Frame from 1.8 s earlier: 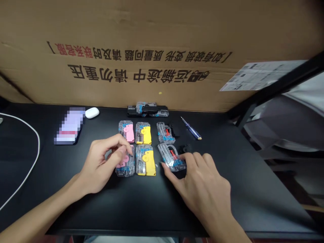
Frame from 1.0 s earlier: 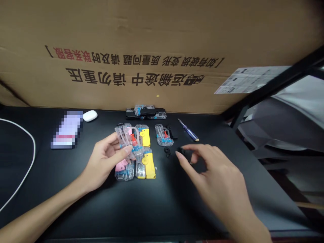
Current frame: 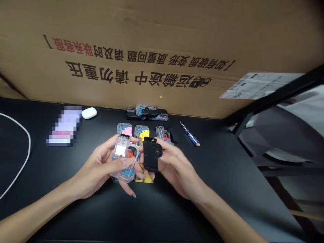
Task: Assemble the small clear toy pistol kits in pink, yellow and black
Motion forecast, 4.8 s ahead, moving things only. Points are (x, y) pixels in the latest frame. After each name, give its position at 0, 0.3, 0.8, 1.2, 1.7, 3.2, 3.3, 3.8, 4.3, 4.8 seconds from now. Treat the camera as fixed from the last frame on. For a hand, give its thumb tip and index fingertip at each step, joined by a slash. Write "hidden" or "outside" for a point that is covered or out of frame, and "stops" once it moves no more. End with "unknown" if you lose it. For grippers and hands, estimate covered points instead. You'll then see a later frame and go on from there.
clear toy pistol body with red trigger: (125, 159) (111, 149) (109, 153) (110, 150) (112, 151) (113, 151) (113, 151) (114, 152) (116, 157) (112, 152)
black toy pistol grip: (151, 155) (140, 152) (131, 158) (131, 157) (133, 162) (133, 161) (134, 161) (134, 163) (136, 168) (132, 161)
small black round cap: hidden hidden hidden hidden hidden (175, 138) (181, 138) (173, 147) (162, 158) (143, 155)
small black round cap: (169, 159) (169, 159) (169, 159) (169, 159) (169, 159) (169, 159) (169, 159) (180, 162) hidden hidden
left hand: (134, 161)/(139, 143) (130, 160)/(137, 136) (133, 155)/(126, 158) (133, 153)/(125, 150) (136, 157)/(129, 153) (136, 159)/(129, 148) (136, 159)/(128, 148) (137, 161)/(129, 150) (139, 165)/(129, 158) (136, 157)/(127, 158)
right hand: (153, 149)/(142, 149) (145, 147)/(136, 153) (144, 153)/(145, 156) (165, 151)/(171, 154) (166, 157)/(166, 156) (176, 138)/(174, 138) (180, 136)/(180, 139) (177, 166)/(183, 163) (159, 158)/(163, 155) (144, 154)/(142, 150)

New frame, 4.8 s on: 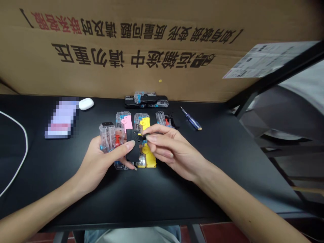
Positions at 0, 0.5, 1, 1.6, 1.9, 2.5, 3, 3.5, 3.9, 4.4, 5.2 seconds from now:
clear toy pistol body with red trigger: (112, 139) (112, 141) (116, 147) (116, 146) (117, 147) (116, 149) (118, 151) (112, 147) (103, 146) (110, 170) (116, 175)
black toy pistol grip: (133, 146) (133, 143) (136, 139) (134, 139) (135, 140) (136, 142) (138, 144) (135, 144) (131, 141) (139, 159) (143, 160)
small black round cap: (144, 138) (142, 141) (142, 142) (140, 142) (142, 143) (143, 145) (144, 146) (141, 150) (138, 147) hidden hidden
small black round cap: hidden hidden hidden hidden hidden hidden hidden (163, 140) (155, 142) (145, 145) (143, 151)
left hand: (137, 141)/(128, 144) (140, 142)/(126, 141) (137, 146)/(128, 142) (136, 147)/(127, 145) (137, 146)/(128, 143) (136, 149)/(129, 146) (136, 151)/(130, 148) (136, 150)/(127, 144) (134, 148)/(128, 138) (140, 164)/(143, 153) (134, 160)/(139, 157)
right hand: (146, 137)/(143, 134) (137, 143)/(141, 129) (139, 145)/(144, 137) (142, 142)/(143, 143) (141, 145)/(142, 138) (141, 146)/(143, 142) (139, 150)/(146, 150) (157, 143)/(156, 138) (153, 132)/(152, 118) (146, 145)/(143, 141) (151, 155)/(141, 150)

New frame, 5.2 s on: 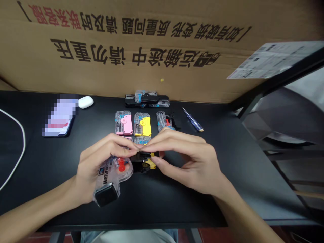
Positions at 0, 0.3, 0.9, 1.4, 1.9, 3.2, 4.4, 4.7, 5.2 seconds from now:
clear toy pistol body with red trigger: (112, 177) (114, 177) (113, 177) (107, 156) (107, 150) (115, 138) (127, 142) (124, 143) (122, 138)
black toy pistol grip: (141, 162) (142, 162) (140, 162) (136, 150) (139, 155) (143, 139) (162, 124) (157, 130) (153, 131)
small black round cap: (142, 153) (143, 153) (141, 152) (140, 142) hidden hidden (158, 131) (152, 138) (148, 138)
left hand: (132, 162)/(138, 159) (132, 162)/(138, 159) (133, 164)/(137, 156) (137, 156)/(135, 142) (141, 159)/(136, 145) (124, 127)/(124, 134) (129, 158)/(133, 120) (135, 151)/(136, 145) (130, 139)/(137, 137)
right hand: (150, 157)/(139, 152) (146, 159)/(139, 154) (146, 156)/(140, 155) (154, 143)/(148, 140) (143, 146)/(129, 140) (148, 146)/(142, 138) (161, 130)/(163, 125) (158, 134)/(161, 129) (152, 137)/(153, 128)

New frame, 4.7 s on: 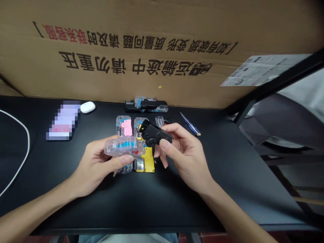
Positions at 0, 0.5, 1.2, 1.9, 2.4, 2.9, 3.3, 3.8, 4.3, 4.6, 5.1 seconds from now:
clear toy pistol body with red trigger: (125, 146) (123, 142) (124, 147) (124, 148) (126, 147) (123, 146) (122, 148) (124, 154) (124, 158) stops
black toy pistol grip: (155, 134) (152, 136) (143, 145) (141, 147) (142, 151) (141, 151) (139, 149) (144, 149) (144, 152) (146, 156) (146, 154)
small black round cap: (150, 142) (147, 142) (137, 151) (134, 153) (135, 156) (134, 156) (135, 154) (140, 154) (142, 157) (143, 161) (143, 160)
left hand: (134, 154)/(136, 149) (130, 142)/(137, 141) (123, 139)/(131, 145) (124, 140)/(129, 147) (128, 146)/(125, 151) (123, 143)/(127, 148) (126, 141)/(129, 149) (130, 147)/(135, 136) (137, 155)/(140, 142) (137, 158)/(140, 143) (134, 159)/(136, 139)
right hand: (156, 138)/(159, 134) (151, 141)/(152, 133) (142, 150)/(139, 135) (141, 152)/(138, 139) (141, 154)/(142, 145) (142, 152)/(144, 147) (141, 148)/(141, 143) (143, 156)/(138, 142) (142, 160)/(134, 138) (141, 162)/(134, 145) (142, 162)/(135, 145)

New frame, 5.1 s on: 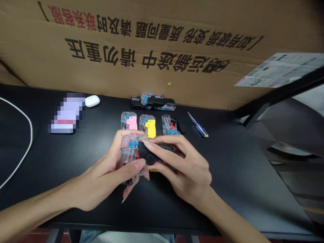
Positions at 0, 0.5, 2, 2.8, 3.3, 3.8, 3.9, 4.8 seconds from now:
small black round cap: (150, 159) (149, 156) (149, 156) (150, 157) (149, 155) (148, 152) (148, 153) (148, 157)
right hand: (149, 161)/(144, 142) (143, 163)/(150, 142) (147, 154)/(147, 141) (151, 155)/(152, 141) (150, 154)/(150, 140) (153, 149)/(152, 140) (151, 149)/(152, 142) (150, 153)/(154, 145)

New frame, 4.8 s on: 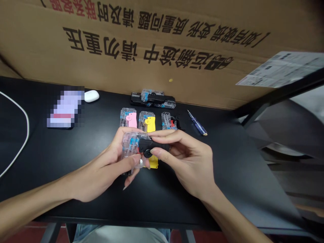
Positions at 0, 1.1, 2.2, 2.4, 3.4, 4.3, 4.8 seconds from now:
clear toy pistol body with red trigger: (132, 148) (143, 170) (134, 156) (133, 156) (130, 130) stops
black toy pistol grip: (153, 146) (159, 151) (158, 158) (156, 158) (155, 140) stops
small black round cap: hidden (151, 144) (150, 151) (149, 151) (150, 134) (148, 137) (147, 136)
left hand: (143, 152)/(147, 137) (131, 162)/(154, 161) (111, 161)/(138, 154) (110, 162)/(137, 155) (137, 129)/(134, 124) (144, 140)/(134, 123) (144, 141)/(133, 124)
right hand: (149, 150)/(155, 142) (151, 156)/(155, 140) (152, 165)/(157, 145) (152, 164)/(156, 145) (152, 148)/(157, 134) (164, 144)/(155, 135) (166, 158)/(155, 136)

